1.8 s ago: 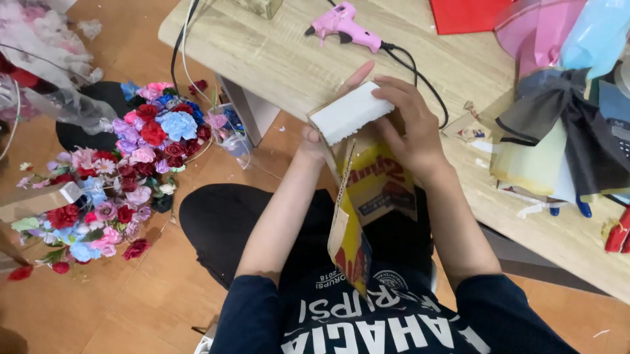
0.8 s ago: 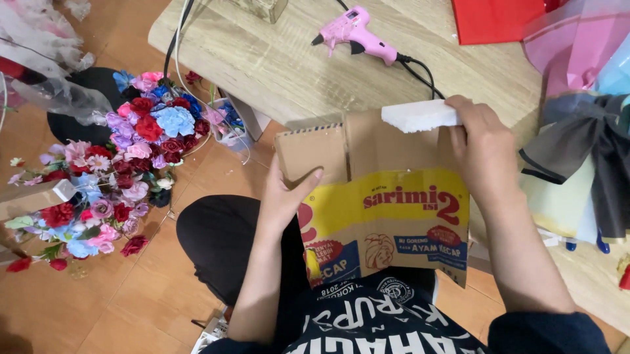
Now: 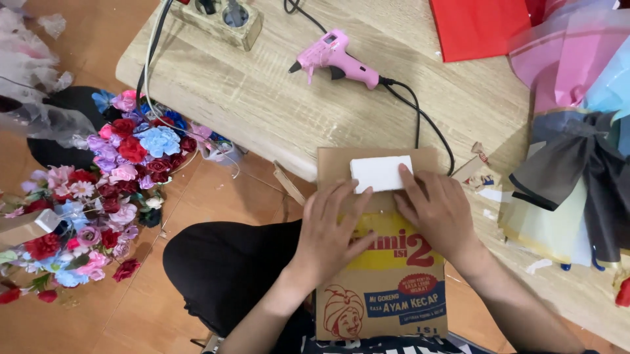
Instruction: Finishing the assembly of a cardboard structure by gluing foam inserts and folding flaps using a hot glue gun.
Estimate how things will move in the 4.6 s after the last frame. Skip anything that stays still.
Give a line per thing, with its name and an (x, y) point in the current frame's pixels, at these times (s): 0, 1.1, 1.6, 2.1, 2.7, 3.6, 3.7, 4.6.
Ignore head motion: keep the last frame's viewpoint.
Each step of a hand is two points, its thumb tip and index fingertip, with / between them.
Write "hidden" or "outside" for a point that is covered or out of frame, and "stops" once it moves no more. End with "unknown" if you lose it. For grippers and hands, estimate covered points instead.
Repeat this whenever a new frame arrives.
white foam block: (381, 173) (376, 183) (380, 186) (384, 188) stops
pink hot glue gun: (334, 59) (396, 30) (467, 105) (388, 146) (380, 146) (391, 146) (391, 147) (404, 143)
left hand: (380, 231)/(373, 188) (385, 236)/(367, 194) (391, 243)/(372, 196) (389, 247)/(376, 198) (390, 249)/(376, 199) (394, 248)/(376, 200) stops
right hand: (398, 188)/(403, 170) (397, 90)/(405, 41) (476, 153)/(456, 123) (394, 172)/(401, 155) (388, 170)/(396, 149) (394, 173)/(409, 153) (396, 174)/(406, 153) (405, 172)/(421, 153)

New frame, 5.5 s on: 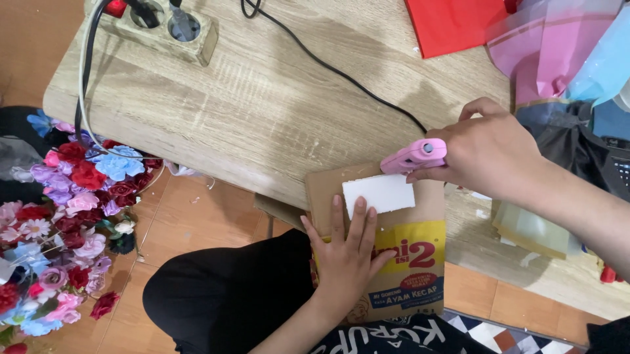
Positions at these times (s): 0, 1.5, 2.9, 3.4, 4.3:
printed cardboard sheet: (377, 244) (372, 238) (364, 258) (280, 295) (292, 327)
white foam block: (379, 195) (368, 195) (354, 201) (338, 269) (351, 288)
pink hot glue gun: (415, 157) (359, 88) (347, 81) stops
left hand: (399, 253)/(373, 206) (388, 248)/(361, 212) (323, 218)/(302, 193) (278, 301)/(270, 293) (306, 305)/(299, 278)
right hand: (415, 180)/(420, 154) (359, 51)/(374, 71) (325, 232)/(375, 182) (317, 308)/(354, 245) (321, 330)/(364, 259)

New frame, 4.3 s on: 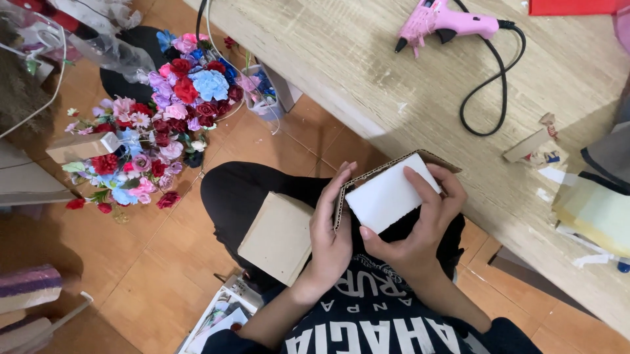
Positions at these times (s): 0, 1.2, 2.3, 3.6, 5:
printed cardboard sheet: (330, 211) (373, 235) (363, 228) (356, 204) (348, 219)
white foam block: (392, 194) (415, 266) (455, 246) (453, 223) (389, 215)
left hand: (346, 201)/(348, 169) (386, 276)/(387, 220) (394, 283)/(402, 247) (395, 266)/(410, 235) (378, 297)/(342, 175)
right hand: (353, 224)/(412, 170) (383, 334)/(439, 237) (442, 322)/(477, 227) (451, 292)/(466, 208) (406, 201)/(405, 167)

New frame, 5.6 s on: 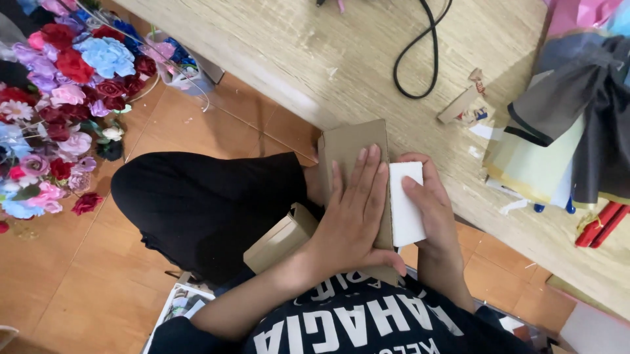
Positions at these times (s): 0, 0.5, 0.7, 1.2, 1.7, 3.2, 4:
printed cardboard sheet: (345, 202) (349, 200) (348, 201) (348, 204) (345, 201) (265, 208) (236, 189)
white foam block: (407, 204) (409, 207) (409, 209) (408, 213) (407, 210) (321, 187) (204, 144)
left hand: (409, 280)/(386, 163) (414, 282)/(390, 165) (415, 282)/(390, 165) (422, 287)/(387, 171) (426, 290)/(383, 171) (319, 348)/(254, 193) (171, 197)/(158, 172)
right hand: (411, 177)/(405, 159) (412, 180)/(405, 163) (413, 182)/(408, 164) (407, 192)/(408, 167) (406, 189)/(406, 163) (329, 178)/(314, 128) (386, 135)/(354, 66)

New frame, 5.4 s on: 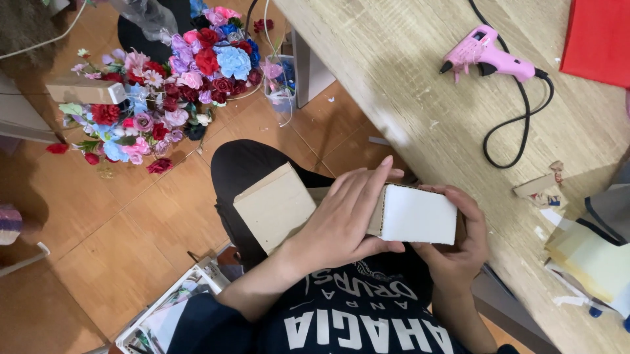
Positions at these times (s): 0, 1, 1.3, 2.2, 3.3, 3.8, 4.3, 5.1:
printed cardboard sheet: (330, 208) (357, 159) (360, 157) (326, 157) (367, 173) stops
white foam block: (418, 215) (343, 105) (331, 108) (421, 173) (465, 213) (465, 217) stops
pink hot glue gun: (484, 54) (484, 54) (484, 54) (551, 41) (531, 188) (523, 190) (525, 188) (538, 179)
left hand: (406, 253)/(388, 161) (297, 148)/(307, 134) (298, 146)/(306, 135) (374, 141)/(376, 115) (451, 167)/(459, 160) (450, 165)/(463, 153) (446, 165)/(465, 151) (454, 166)/(464, 151)
right hand: (407, 237)/(447, 192) (511, 67)/(526, 39) (505, 81)/(535, 89) (531, 94)/(559, 61) (493, 221)/(504, 211) (486, 222)/(502, 217) (489, 220)/(503, 214) (495, 213)/(508, 205)

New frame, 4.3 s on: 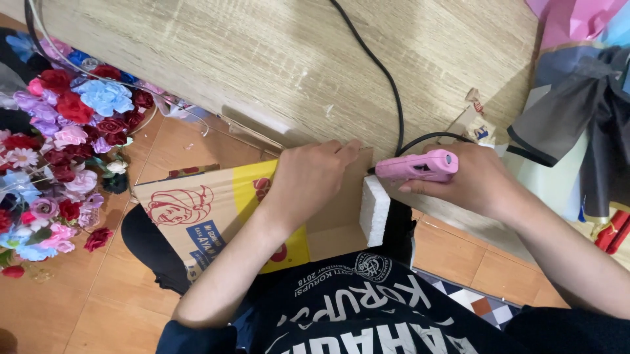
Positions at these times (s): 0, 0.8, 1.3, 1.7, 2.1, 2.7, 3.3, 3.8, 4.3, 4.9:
printed cardboard sheet: (256, 208) (259, 209) (259, 212) (261, 214) (260, 216) (260, 216) (262, 216) (262, 215) (262, 215) (228, 208)
white foam block: (374, 210) (376, 212) (375, 213) (377, 214) (377, 214) (377, 214) (376, 214) (377, 215) (377, 215) (306, 166)
pink hot glue gun: (416, 167) (422, 158) (424, 151) (421, 148) (422, 148) (420, 158) (421, 165) (423, 166) (419, 170) (378, 5)
left hand: (339, 160)/(352, 137) (348, 158)/(352, 136) (341, 162)/(350, 136) (345, 160)/(350, 135) (343, 157)/(348, 136) (342, 159)/(346, 132) (344, 158)/(346, 132) (342, 158)/(347, 130) (345, 155)/(347, 129) (230, 164)/(218, 134)
right hand: (408, 192)/(423, 175) (411, 185)/(423, 167) (411, 180)/(421, 157) (407, 176)/(421, 154) (407, 174)/(422, 153) (408, 181)/(429, 164) (409, 186)/(429, 173) (412, 188)/(428, 171) (410, 193)/(428, 179) (393, 50)/outside

